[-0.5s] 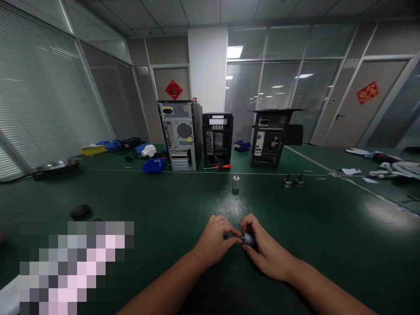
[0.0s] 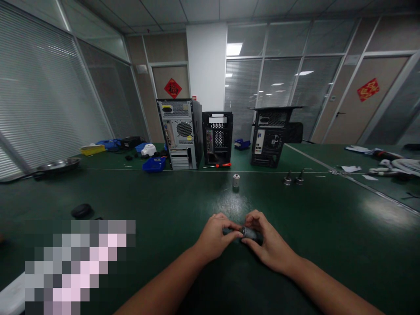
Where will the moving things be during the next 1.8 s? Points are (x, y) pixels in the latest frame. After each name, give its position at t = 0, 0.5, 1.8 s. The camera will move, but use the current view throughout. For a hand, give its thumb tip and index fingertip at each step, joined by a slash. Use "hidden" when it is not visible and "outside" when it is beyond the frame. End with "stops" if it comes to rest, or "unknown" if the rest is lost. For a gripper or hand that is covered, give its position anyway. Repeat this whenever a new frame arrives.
gray metal cylinder: (250, 234) (261, 216) (252, 236)
small dark metal stem part: (228, 231) (219, 218) hidden
left hand: (242, 235)/(244, 230) (228, 218)/(231, 218) (242, 234)/(244, 239)
right hand: (247, 237)/(247, 223) (257, 219)/(261, 203) (245, 234)/(241, 233)

